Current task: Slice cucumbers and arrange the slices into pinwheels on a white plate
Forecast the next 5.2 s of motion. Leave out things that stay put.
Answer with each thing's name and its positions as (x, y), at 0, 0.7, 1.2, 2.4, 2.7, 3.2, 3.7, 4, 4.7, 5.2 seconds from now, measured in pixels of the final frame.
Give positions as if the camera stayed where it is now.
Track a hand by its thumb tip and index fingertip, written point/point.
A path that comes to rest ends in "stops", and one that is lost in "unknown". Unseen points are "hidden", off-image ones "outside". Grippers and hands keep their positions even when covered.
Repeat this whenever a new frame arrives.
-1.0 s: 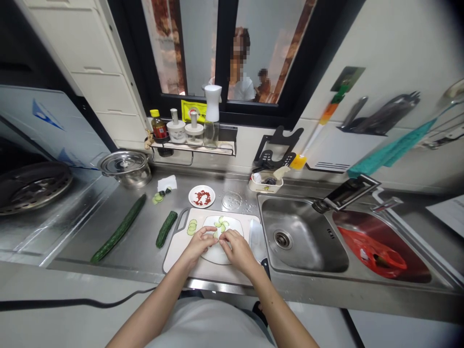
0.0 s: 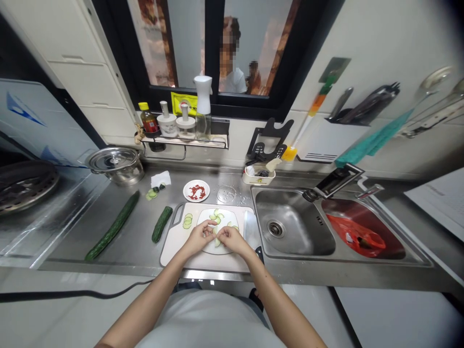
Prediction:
thin cucumber slice: (186, 225) (186, 225) (186, 225) (186, 225) (186, 225) (186, 224) (187, 222) (195, 217) (205, 220) (210, 219)
left hand: (215, 234)/(217, 225) (212, 240)/(217, 237) (212, 241)/(215, 238) (213, 240)/(216, 239) (201, 231)/(203, 228) (187, 225)/(183, 223) (185, 224)/(186, 223) (193, 216)/(191, 216) (207, 220)/(202, 211) (209, 214)/(212, 214)
right hand: (219, 235)/(217, 239) (218, 239)/(216, 243) (218, 245)/(215, 245) (219, 244)/(216, 243) (223, 241)/(219, 236) (225, 239)/(221, 236) (225, 241)/(221, 238) (222, 231)/(218, 227) (210, 218)/(208, 221) (215, 213)/(213, 217)

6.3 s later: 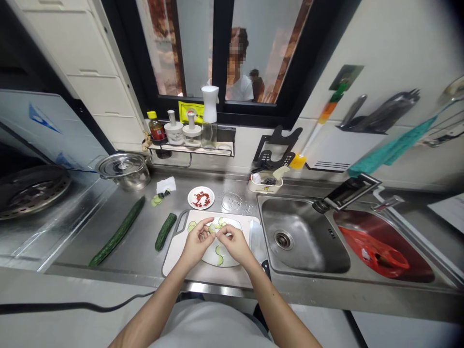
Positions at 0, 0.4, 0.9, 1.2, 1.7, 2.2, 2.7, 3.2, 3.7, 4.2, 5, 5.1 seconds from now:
thin cucumber slice: (215, 231) (216, 234) (217, 249) (218, 254) (217, 255) (219, 255) (221, 254) (221, 254) (222, 255) (220, 255) stops
left hand: (215, 233)/(214, 219) (215, 234)/(213, 228) (212, 250)/(215, 248) (213, 253)/(216, 253) (213, 254)/(215, 255) (214, 258)/(218, 259) (213, 259)/(218, 260) (214, 257)/(219, 258) (213, 258)/(218, 259) (213, 258)/(219, 258) (202, 245)/(209, 242) (192, 236)/(196, 228)
right hand: (218, 234)/(217, 237) (220, 236)/(220, 238) (221, 246)/(220, 248) (222, 250)/(219, 251) (222, 250)/(221, 252) (225, 250)/(224, 250) (228, 250)/(225, 251) (228, 256)/(223, 256) (228, 258)/(223, 258) (225, 252)/(222, 252) stops

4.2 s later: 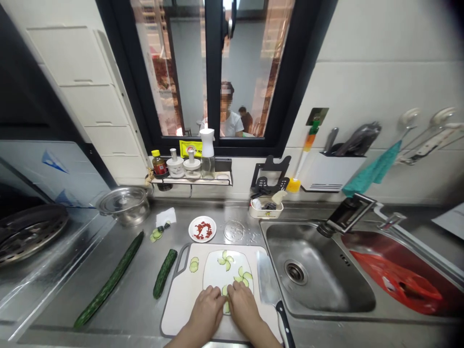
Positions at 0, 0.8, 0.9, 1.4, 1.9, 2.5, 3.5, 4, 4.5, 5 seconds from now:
thin cucumber slice: (194, 267) (194, 267) (194, 267) (193, 269) (194, 268) (206, 267) (219, 269) (213, 271) stops
left hand: (218, 303)/(225, 302) (206, 287)/(213, 281) (193, 275)/(198, 265) (190, 271)/(190, 266) (192, 266)/(190, 268) (204, 262)/(199, 264) (213, 260)/(214, 268) (209, 262)/(211, 260) unknown
right hand: (232, 294)/(228, 294) (234, 294)/(231, 296) (235, 293)/(231, 296) (231, 290)/(227, 294) (233, 290)/(230, 295) (229, 274)/(224, 267) (220, 263)/(222, 268) (217, 269)/(216, 272) stops

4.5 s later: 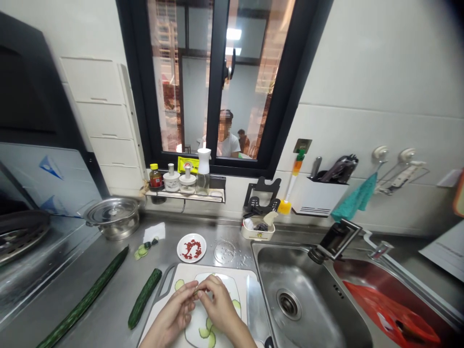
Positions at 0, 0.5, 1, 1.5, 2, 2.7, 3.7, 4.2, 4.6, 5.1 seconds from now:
thin cucumber slice: (196, 291) (197, 289) (195, 281) (195, 280) (197, 282) (195, 295) (196, 293) (197, 297) stops
right hand: (201, 292)/(197, 294) (201, 294)/(199, 298) (201, 286)/(199, 289) (201, 288)/(199, 292) (201, 289)/(198, 294) (200, 299)/(197, 308) (202, 298)/(199, 300) (201, 305)/(197, 303) stops

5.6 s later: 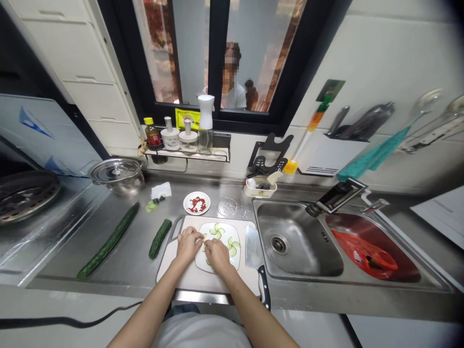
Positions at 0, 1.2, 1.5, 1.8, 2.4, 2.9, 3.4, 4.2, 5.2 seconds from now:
thin cucumber slice: (188, 231) (188, 231) (189, 231) (190, 231) (209, 231) (209, 232) (207, 232) (206, 231) (204, 241)
left hand: (201, 239)/(203, 238) (184, 232)/(182, 229) (187, 232)/(185, 231) (187, 230)/(187, 231) (209, 235)/(210, 233) (205, 226)/(208, 229) (208, 228)/(206, 220) (206, 229)/(205, 218) (199, 242)/(200, 239)
right hand: (208, 246)/(206, 246) (235, 235)/(230, 233) (231, 239)/(226, 237) (228, 241)/(224, 239) (213, 231)/(209, 230) (214, 230)/(211, 232) (212, 231)/(210, 233) (212, 231)/(210, 234) (208, 238)/(207, 239)

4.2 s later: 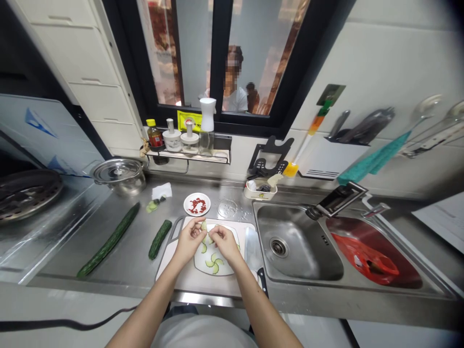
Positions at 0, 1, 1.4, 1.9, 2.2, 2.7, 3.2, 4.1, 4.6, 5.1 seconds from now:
thin cucumber slice: (205, 232) (203, 242) stops
left hand: (206, 230)/(205, 219) (198, 243)/(200, 240) (198, 242)/(200, 241) (199, 242)/(201, 239) (198, 249)/(205, 245) (197, 249)/(204, 243) (199, 242)/(200, 242) (197, 249)/(205, 244) (197, 249)/(205, 245) (197, 244)/(200, 242)
right hand: (211, 232)/(210, 235) (208, 239)/(206, 241) (208, 239)/(206, 241) (211, 236)/(210, 238) (210, 241)/(209, 243) (210, 242)/(208, 243) (208, 241)/(207, 244) (208, 237)/(207, 237) (206, 235)/(205, 235) (208, 240)/(208, 241)

